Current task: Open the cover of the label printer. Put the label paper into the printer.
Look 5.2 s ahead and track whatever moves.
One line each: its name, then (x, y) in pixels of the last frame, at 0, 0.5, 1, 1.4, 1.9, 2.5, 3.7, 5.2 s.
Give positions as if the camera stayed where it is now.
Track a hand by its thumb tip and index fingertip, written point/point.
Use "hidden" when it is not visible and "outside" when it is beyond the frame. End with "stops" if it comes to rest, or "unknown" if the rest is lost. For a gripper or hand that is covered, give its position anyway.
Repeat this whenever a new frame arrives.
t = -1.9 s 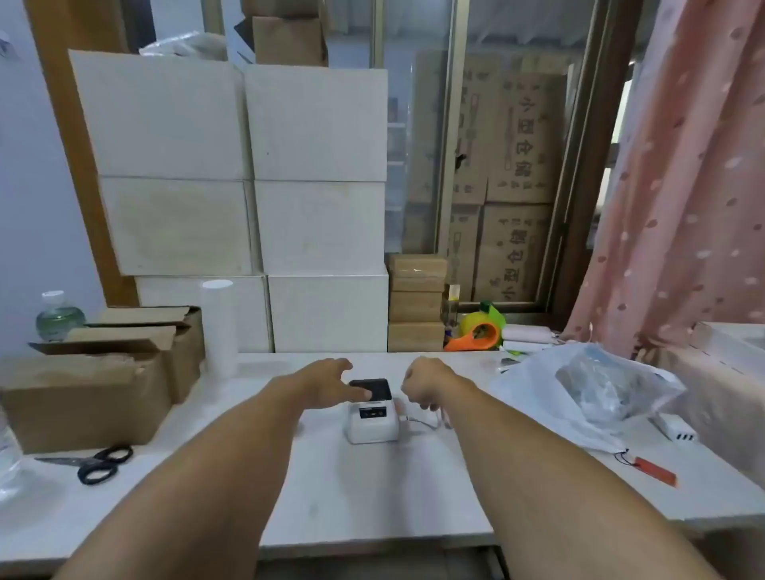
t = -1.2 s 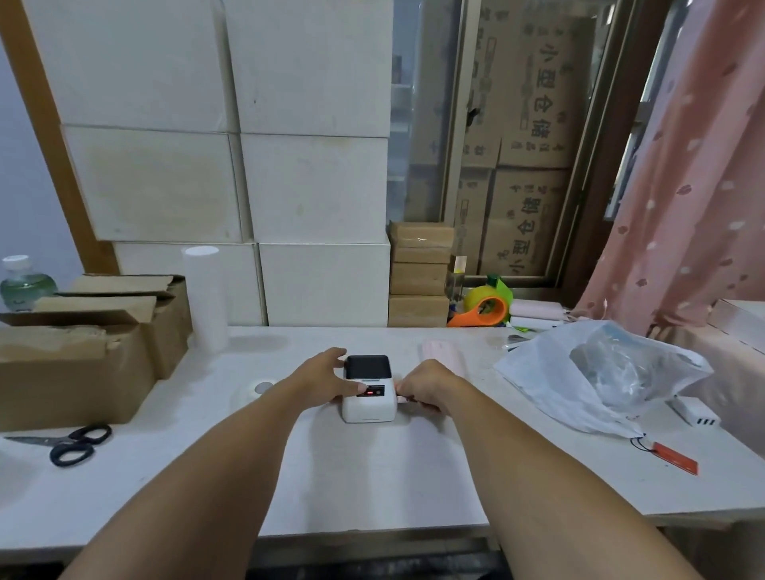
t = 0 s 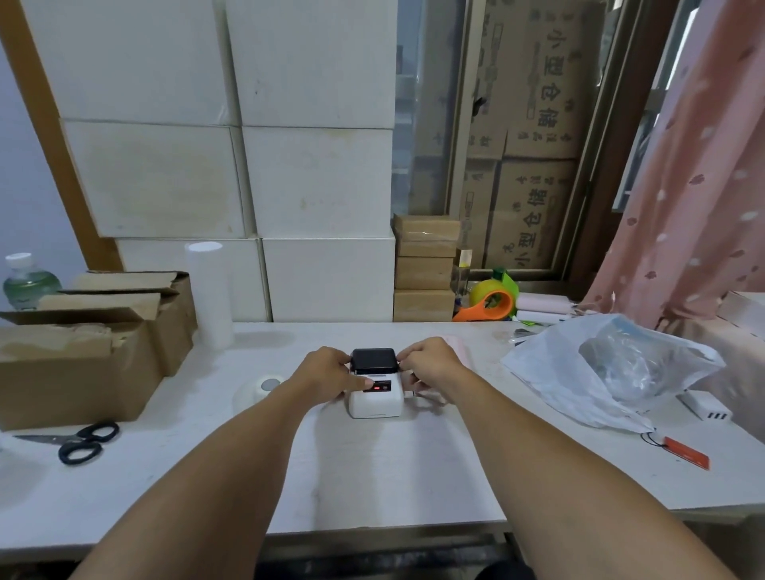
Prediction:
white label paper roll: (267, 390) (267, 390) (267, 390) (267, 390) (267, 390) (267, 390) (267, 390) (289, 378)
small empty label roll core: hidden (371, 368) (370, 367) (369, 366) (365, 366) (381, 340) hidden hidden
left hand: (372, 385)/(358, 378) (335, 355)/(351, 342) (349, 341)/(352, 341) (345, 338)/(349, 344) (344, 338)/(352, 349) (346, 338)/(356, 346) (343, 340)/(352, 353) (295, 377)/(277, 391)
right hand: (413, 368)/(400, 365) (404, 351)/(395, 338) (375, 358)/(373, 357) (382, 369)/(366, 378) (376, 371)/(361, 370) (383, 345)/(383, 340) (504, 378)/(511, 377) (408, 344)/(408, 341)

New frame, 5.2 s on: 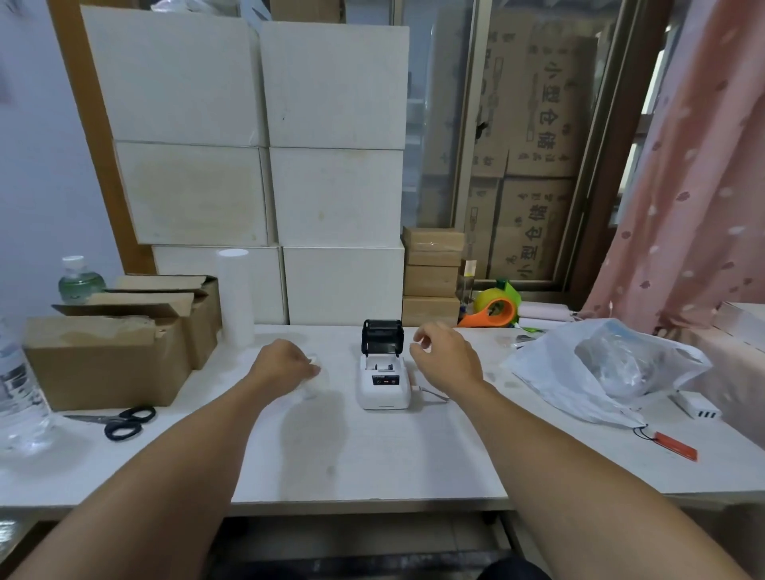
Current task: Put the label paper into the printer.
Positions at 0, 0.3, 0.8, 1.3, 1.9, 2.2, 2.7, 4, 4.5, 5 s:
white label paper roll: (307, 371) (354, 350) (370, 328) (387, 305) (390, 278) (392, 278) (396, 302) (388, 331) (390, 346) (392, 353)
left hand: (314, 369)/(297, 381) (351, 345)/(342, 349) (365, 312)/(366, 323) (384, 290)/(404, 288) (387, 264)/(394, 277) (387, 256)/(400, 276) (387, 284)/(380, 294) (392, 312)/(378, 331) (391, 322)/(379, 345) (381, 361)/(359, 366)
right hand: (416, 341)/(416, 339) (363, 319)/(356, 315) (380, 313)/(372, 322) (401, 294)/(394, 302) (403, 268)/(407, 282) (402, 276)/(399, 282) (401, 293)/(403, 301) (394, 319)/(400, 333) (394, 340)/(399, 342) (396, 350)/(403, 352)

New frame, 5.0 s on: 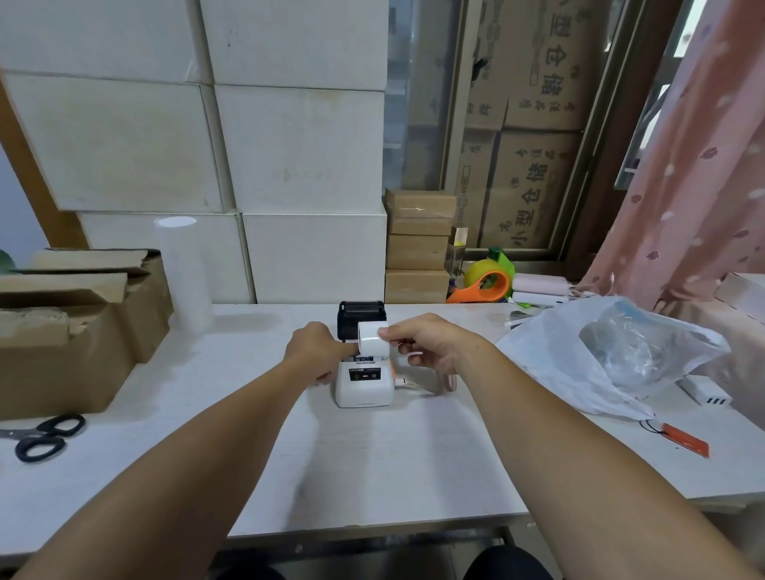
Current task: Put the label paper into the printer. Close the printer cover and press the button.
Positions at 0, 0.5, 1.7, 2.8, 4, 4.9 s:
white label paper roll: (373, 338) (364, 348) (366, 354) (375, 353) hidden hidden
left hand: (359, 350)/(334, 357) (343, 352)/(335, 357) (353, 343)/(362, 339) (368, 345)/(356, 354) (368, 394)/(361, 362) (373, 388)/(354, 341)
right hand: (377, 338)/(385, 340) (370, 351)/(374, 350) (368, 356)/(381, 357) (380, 315)/(375, 300) (380, 356)/(385, 353) (380, 354)/(386, 355)

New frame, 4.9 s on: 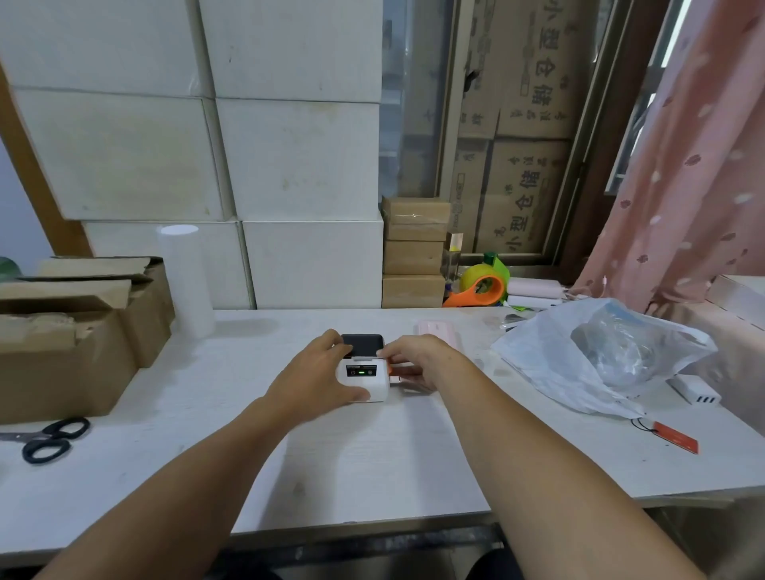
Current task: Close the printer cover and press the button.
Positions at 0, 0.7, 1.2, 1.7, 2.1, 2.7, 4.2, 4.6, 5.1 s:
right hand: (378, 356)/(384, 357) (375, 353)/(386, 356) (381, 354)/(388, 361) (366, 362)/(382, 359) stops

